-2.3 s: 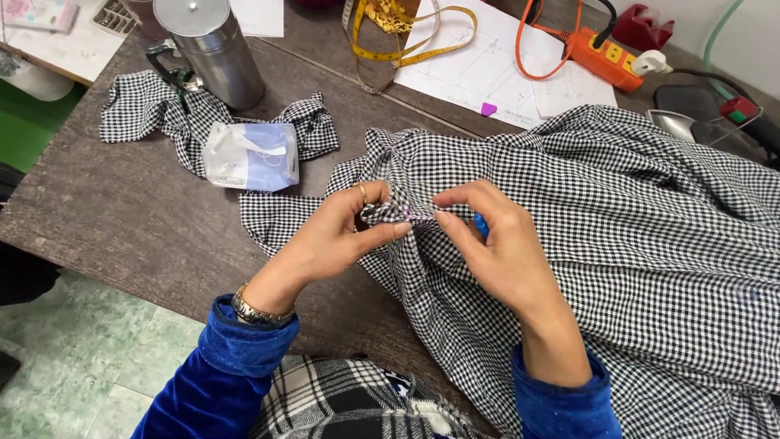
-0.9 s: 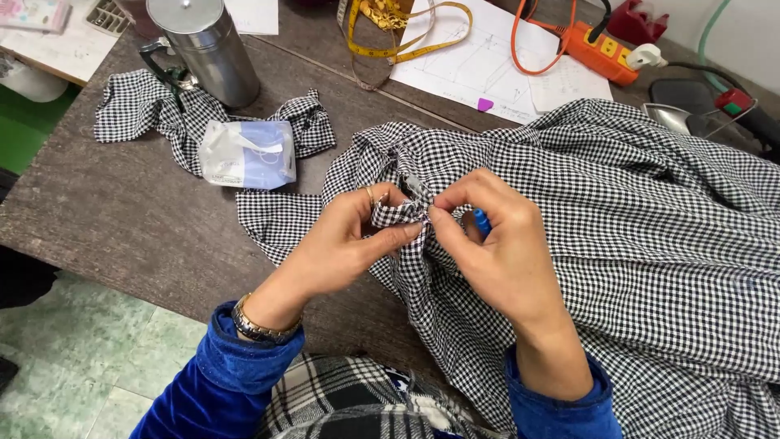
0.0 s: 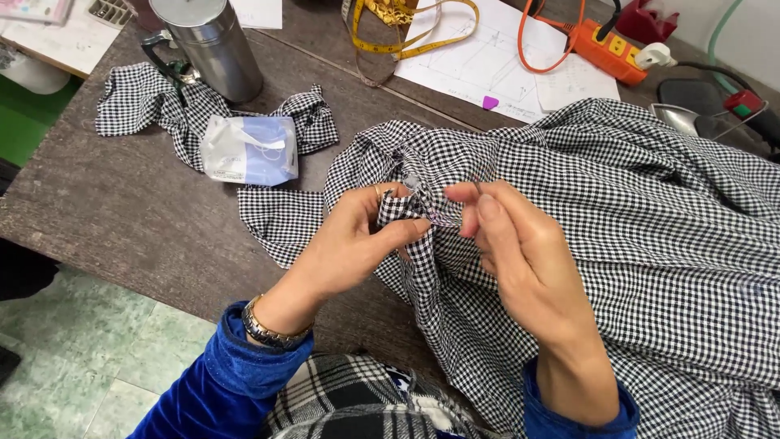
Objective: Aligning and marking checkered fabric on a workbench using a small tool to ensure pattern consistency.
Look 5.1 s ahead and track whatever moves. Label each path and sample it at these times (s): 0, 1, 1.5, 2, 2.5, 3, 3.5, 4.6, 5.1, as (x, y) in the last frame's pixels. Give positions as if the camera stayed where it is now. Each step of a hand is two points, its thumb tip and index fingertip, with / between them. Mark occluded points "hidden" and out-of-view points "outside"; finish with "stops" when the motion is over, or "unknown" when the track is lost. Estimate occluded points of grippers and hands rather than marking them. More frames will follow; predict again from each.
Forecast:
blue seam ripper: hidden (504, 274) (501, 271) (504, 256) (506, 244) (525, 243) (528, 235) (538, 251) (502, 278)
left hand: (429, 221)/(425, 226) (425, 219)/(426, 221) (429, 220)/(432, 220) (430, 221)/(427, 234) (420, 220)/(411, 235) (453, 254)/(457, 219) (440, 231)/(433, 248) (430, 223)/(431, 235) (430, 217)/(436, 230)
right hand: (484, 202)/(464, 237) (459, 247)/(437, 223) (460, 247)/(437, 222) (473, 230)/(446, 222) (467, 236)/(465, 218) (487, 232)/(484, 240) (491, 225)/(493, 239) (506, 212)/(493, 193) (464, 248)/(451, 223)

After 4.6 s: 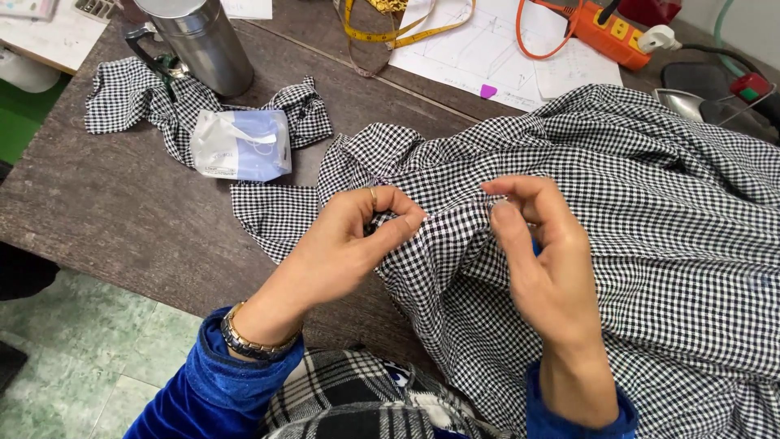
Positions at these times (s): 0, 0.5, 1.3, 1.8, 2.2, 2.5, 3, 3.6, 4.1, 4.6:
blue seam ripper: (534, 245) (496, 275) (493, 276) stops
right hand: (501, 205)/(487, 185) (457, 244)/(443, 218) (453, 245)/(439, 225) (451, 242)/(441, 221) (449, 244)/(441, 221) (451, 245)/(440, 220) (450, 243)/(441, 222) (448, 244)/(439, 222) (449, 244)/(450, 229) (448, 248)/(448, 226)

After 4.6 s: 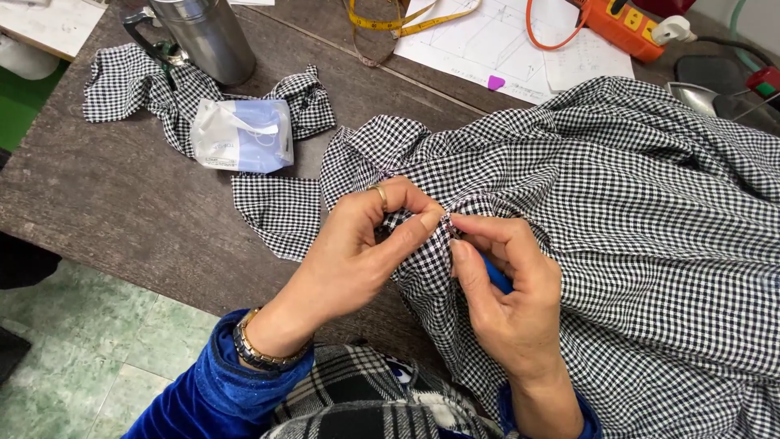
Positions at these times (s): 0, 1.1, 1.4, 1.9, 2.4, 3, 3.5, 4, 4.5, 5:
large black-and-white checkered garment: (592, 234) (592, 233) (592, 232) (592, 232) (593, 234) (600, 244) (611, 250) stops
blue seam ripper: (496, 276) (502, 280) (504, 282) (506, 281) (494, 276) (506, 278) (511, 302) (519, 288) (516, 283) (515, 280)
left hand: (438, 213)/(439, 227) (436, 215)/(436, 230) (438, 216)/(439, 230) (436, 216)/(439, 228) (427, 208)/(448, 214) (450, 261)/(443, 253) (472, 270)/(474, 267) (461, 267)/(462, 265) (455, 254)/(455, 251) (478, 259)/(468, 248)
right hand: (456, 245)/(456, 222) (461, 246)/(454, 222) (462, 248)/(454, 224) (463, 248)/(453, 226) (446, 253)/(460, 247) (474, 257)/(476, 252) (467, 287)/(480, 244) (484, 271)/(485, 254) (481, 264)/(481, 253) (482, 261)/(479, 257)

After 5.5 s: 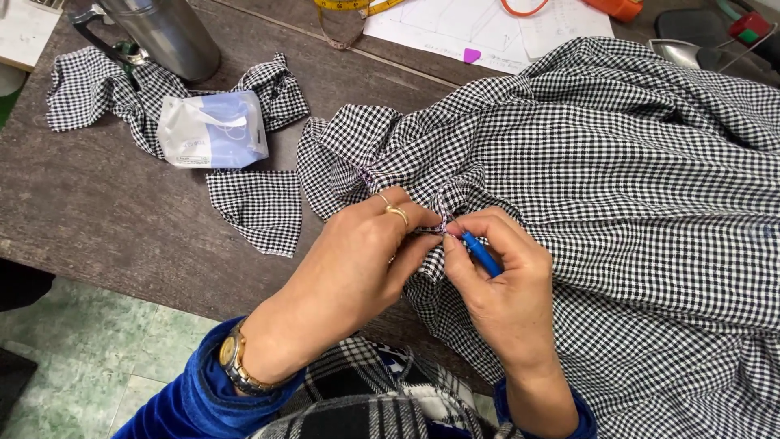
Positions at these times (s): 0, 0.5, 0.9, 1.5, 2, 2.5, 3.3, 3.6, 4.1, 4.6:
blue seam ripper: (480, 252) (494, 241) (493, 281) (490, 288) (489, 292) (492, 295) (493, 296) (494, 298) (492, 302) (498, 312)
left hand: (435, 239)/(437, 220) (437, 230)/(430, 232) (440, 226)/(441, 229) (439, 224)/(444, 227) (439, 223)/(443, 228) (441, 225)/(445, 230) (442, 225)/(444, 235) (442, 226)/(444, 236) (444, 232)/(445, 244) (446, 231)/(451, 236)
right hand: (447, 238)/(446, 233) (455, 225)/(457, 215) (474, 239)/(471, 213) (463, 246)/(454, 213) (458, 251)/(455, 210) (461, 252)/(459, 213) (462, 255)/(458, 215) (464, 256)/(459, 216) (471, 257)/(467, 220) (474, 266)/(475, 221)

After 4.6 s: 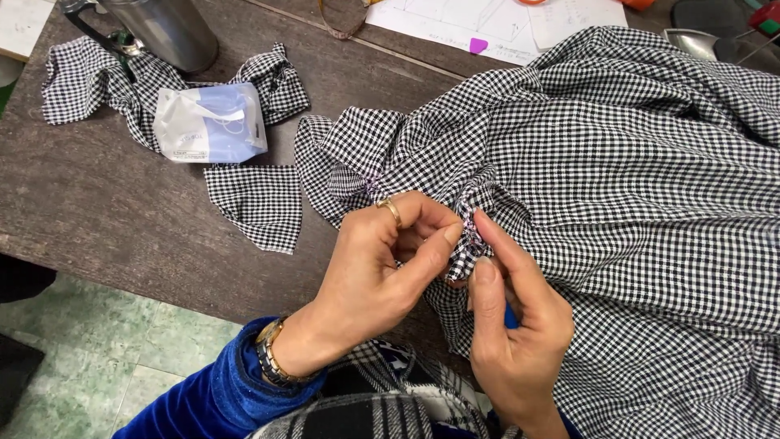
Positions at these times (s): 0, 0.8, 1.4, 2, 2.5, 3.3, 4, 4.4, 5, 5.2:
left hand: (455, 231)/(461, 236) (470, 238)/(476, 240) (472, 241)/(476, 243) (471, 240)/(475, 244) (473, 241)/(477, 246) (471, 242)/(474, 249) (476, 248)/(483, 254) (472, 246)/(480, 249) (472, 246)/(479, 249) (479, 251)/(484, 259)
right hand: (484, 267)/(486, 220) (486, 274)/(494, 236) (489, 272)/(497, 242) (488, 273)/(496, 240) (489, 271)/(496, 244) (491, 272)/(498, 245) (492, 265)/(496, 248) (489, 266)/(500, 236) (488, 266)/(496, 240) (491, 253)/(488, 245)

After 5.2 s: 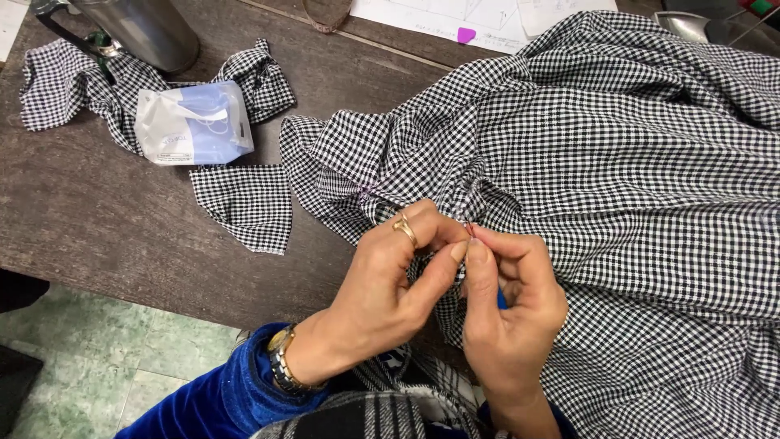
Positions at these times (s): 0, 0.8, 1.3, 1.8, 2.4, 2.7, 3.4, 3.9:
blue seam ripper: (501, 299) (509, 267) (505, 306) stops
left hand: (463, 246)/(469, 254) (449, 231)/(448, 245) (448, 228)/(453, 239) (450, 228)/(454, 239) (451, 228)/(459, 236) (451, 228)/(461, 233) (451, 231)/(457, 228) (450, 230)/(455, 230)
right hand: (477, 247)/(475, 239) (471, 240)/(479, 232) (475, 258)/(470, 219) stops

